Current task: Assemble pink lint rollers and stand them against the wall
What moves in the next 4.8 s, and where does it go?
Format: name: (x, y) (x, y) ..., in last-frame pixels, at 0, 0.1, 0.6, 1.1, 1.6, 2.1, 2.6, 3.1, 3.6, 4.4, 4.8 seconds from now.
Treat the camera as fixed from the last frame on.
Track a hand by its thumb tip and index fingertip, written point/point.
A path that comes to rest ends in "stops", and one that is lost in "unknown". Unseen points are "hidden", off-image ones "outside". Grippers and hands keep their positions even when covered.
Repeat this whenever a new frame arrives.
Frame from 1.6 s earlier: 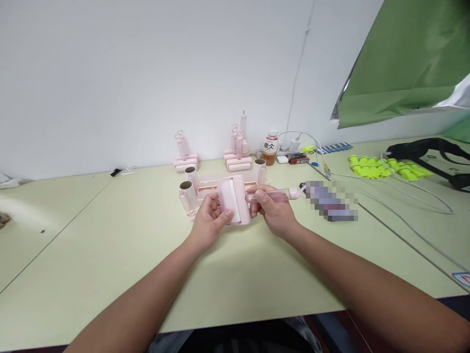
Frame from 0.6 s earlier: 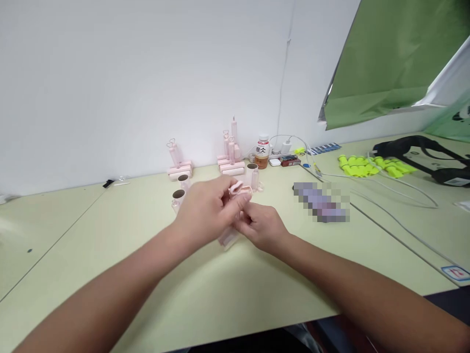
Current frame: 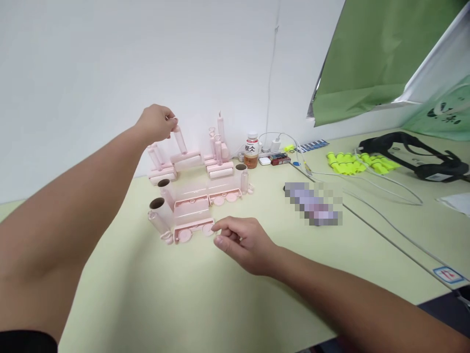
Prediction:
white adhesive roll: (163, 213) (163, 213) (163, 213) (163, 213) (163, 213) (164, 216) (237, 227) (237, 214) (227, 220) (230, 234) (227, 242)
round pink end cap: (208, 229) (208, 229) (208, 229) (208, 229) (208, 229) (208, 229) (208, 229) (208, 229) (217, 255) (211, 236) (213, 242)
left hand: (179, 125)/(175, 127) (180, 128)/(177, 131) (184, 138)/(182, 137) (189, 139)/(183, 134) (190, 162)/(187, 158) (166, 205)/(155, 207) (213, 234)/(213, 249) (227, 271)/(215, 243) (217, 262)/(218, 254) (212, 250)/(209, 233) (219, 259)/(217, 235)
right hand: (216, 243)/(212, 237) (215, 244)/(211, 239) (214, 247)/(210, 241) (212, 249)/(207, 245) (212, 254)/(208, 251) (214, 249)/(213, 250) (228, 243)/(221, 214) (222, 227)/(227, 214) (217, 233)/(222, 224) (220, 258)/(216, 239) (219, 268)/(214, 247)

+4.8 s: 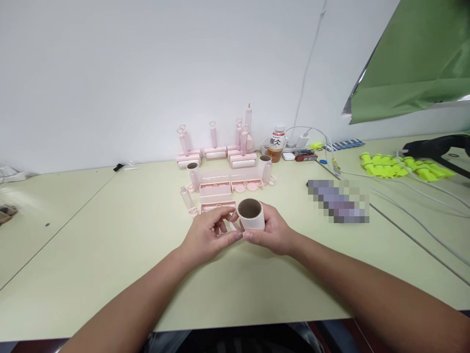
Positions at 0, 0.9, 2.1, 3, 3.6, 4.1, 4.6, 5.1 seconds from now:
white adhesive roll: (251, 216) (241, 219) (240, 218) (247, 210) (252, 215) (250, 212) (243, 203) (241, 204)
round pink end cap: (234, 218) (226, 209) (229, 209) (241, 196) (249, 193) (259, 192) hidden hidden
round pink end cap: (208, 213) (208, 213) (208, 213) (214, 228) (219, 233) (223, 221) (219, 206) (218, 204)
left hand: (240, 232)/(238, 212) (225, 212)/(223, 206) (229, 228)/(225, 197) (216, 226)/(222, 215) (220, 236)/(215, 237) (227, 224)/(221, 221) (224, 209)/(209, 224) (224, 211)/(212, 221)
right hand: (243, 234)/(238, 219) (232, 237)/(222, 208) (230, 233)/(222, 209) (239, 218)/(238, 190) (242, 206)/(244, 194) (251, 193)/(256, 193) (253, 195)/(254, 195) (251, 196)/(252, 198)

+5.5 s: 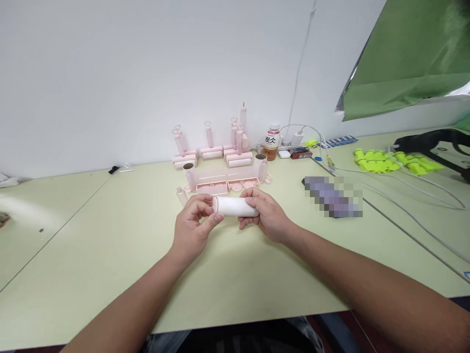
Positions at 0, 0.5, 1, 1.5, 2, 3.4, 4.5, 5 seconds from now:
white adhesive roll: (236, 206) (242, 200) (247, 195) (239, 205) (238, 212) (236, 220) stops
round pink end cap: (215, 204) (223, 198) (228, 191) (222, 212) (224, 223) hidden hidden hidden
pink roller housing: (222, 204) (222, 204) (220, 206) (214, 212) (216, 206) (218, 205) (223, 224) (222, 225)
left hand: (221, 213)/(212, 218) (226, 222)/(223, 198) (213, 220)/(208, 205) (215, 213)/(214, 213) (208, 225)/(214, 214) (224, 212)/(225, 205) (237, 241)/(230, 224) (237, 236)/(226, 227)
right hand: (244, 199)/(243, 200) (249, 193)/(247, 192) (255, 187)/(255, 187) (247, 189)/(249, 192) (243, 192)/(246, 197) (245, 194)/(227, 207) (226, 237)/(227, 220) (226, 236)/(227, 217)

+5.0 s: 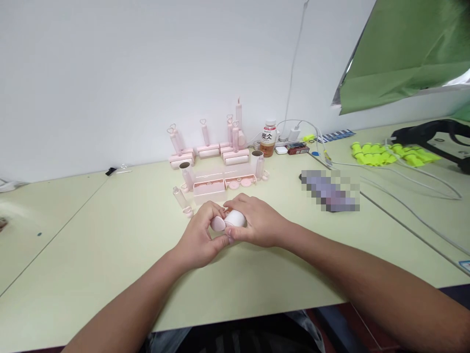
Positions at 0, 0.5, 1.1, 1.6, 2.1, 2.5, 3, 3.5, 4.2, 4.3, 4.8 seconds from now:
white adhesive roll: (235, 219) (236, 210) (229, 209) (233, 205) (234, 204) (232, 206) (232, 206) (232, 206) (232, 206) (232, 206) (237, 205)
pink roller housing: (218, 224) (220, 215) (213, 213) (230, 217) (231, 215) (230, 215) (227, 215) (227, 215) (227, 215) (227, 215) (230, 213)
translucent pink handle tube: (180, 198) (180, 198) (180, 198) (178, 195) (184, 207) (208, 232) (205, 226) (197, 217) (194, 219) (198, 218) (218, 212)
pink handle cap with heart loop: (188, 211) (188, 211) (188, 211) (188, 211) (190, 216) (222, 226) (230, 218) (223, 228) (218, 229) (216, 232) (211, 245)
left hand: (234, 234)/(223, 225) (231, 223)/(223, 200) (218, 210)/(206, 187) (185, 191)/(183, 195) (191, 214)/(184, 217) (224, 211)/(218, 219) (210, 196)/(206, 208) (193, 192)/(190, 210) (190, 195)/(188, 213) (194, 196)/(199, 212) (224, 213)/(224, 217)
right hand: (223, 234)/(224, 215) (226, 214)/(234, 215) (226, 222)/(230, 211) (234, 212)/(239, 210) (238, 207)/(239, 201) (228, 229)/(212, 219) (228, 227)/(224, 220) (218, 236)/(225, 242) (212, 233)/(223, 246) (213, 228)/(221, 251) (232, 217)/(230, 203)

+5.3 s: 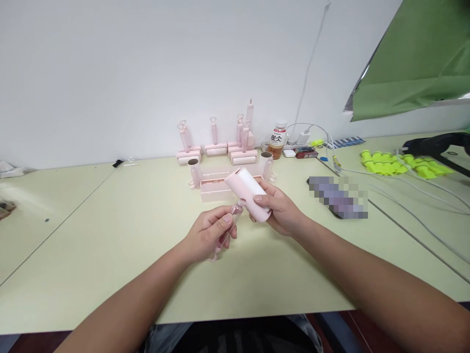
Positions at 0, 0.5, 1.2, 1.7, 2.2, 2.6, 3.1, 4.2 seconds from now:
white adhesive roll: (252, 186) (250, 190) (248, 196) (256, 184) (237, 188) (230, 197) stops
pink roller housing: (245, 199) (245, 202) (243, 208) (254, 198) (242, 199) (237, 208) stops
translucent pink handle tube: (226, 228) (228, 222) (226, 226) (243, 220) (257, 229) (257, 235) stops
pink handle cap with heart loop: (215, 255) (210, 252) (207, 253) (239, 239) (270, 253) (274, 255) stops
translucent pink roller cover: (216, 195) (216, 195) (216, 195) (216, 195) (209, 196) (213, 180) (221, 182) (229, 193)
left hand: (235, 214)/(243, 215) (234, 214)/(235, 234) (233, 215)/(236, 227) (232, 209)/(226, 219) (213, 204)/(209, 188) (208, 187)/(210, 185) (212, 190)/(219, 190) (221, 202)/(229, 194)
right hand: (252, 197)/(245, 184) (250, 203)/(245, 186) (248, 205)/(238, 191) (241, 205)/(241, 206) (239, 210)/(242, 218) (235, 218)/(241, 226) (235, 216)/(239, 225) (235, 214)/(239, 226)

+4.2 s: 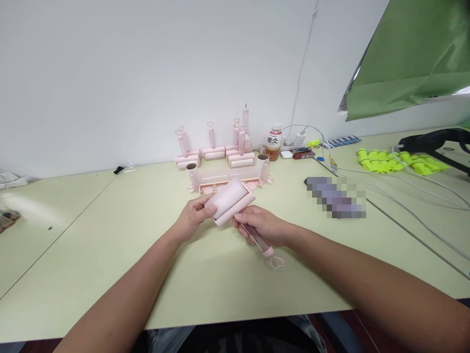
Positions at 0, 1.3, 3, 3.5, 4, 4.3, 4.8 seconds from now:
pink roller housing: (234, 210) (234, 202) (212, 156) (215, 156) stops
translucent pink handle tube: (256, 236) (244, 215) (214, 136) (213, 138) stops
pink handle cap with heart loop: (273, 258) (259, 230) (217, 121) (213, 124) stops
translucent pink roller cover: (225, 196) (231, 196) hidden hidden hidden hidden (217, 160)
left hand: (219, 205)/(226, 197) (227, 211)/(222, 198) (208, 145)/(204, 149) unknown
right hand: (233, 216)/(237, 228) (241, 195)/(235, 226) (225, 224)/(227, 229) stops

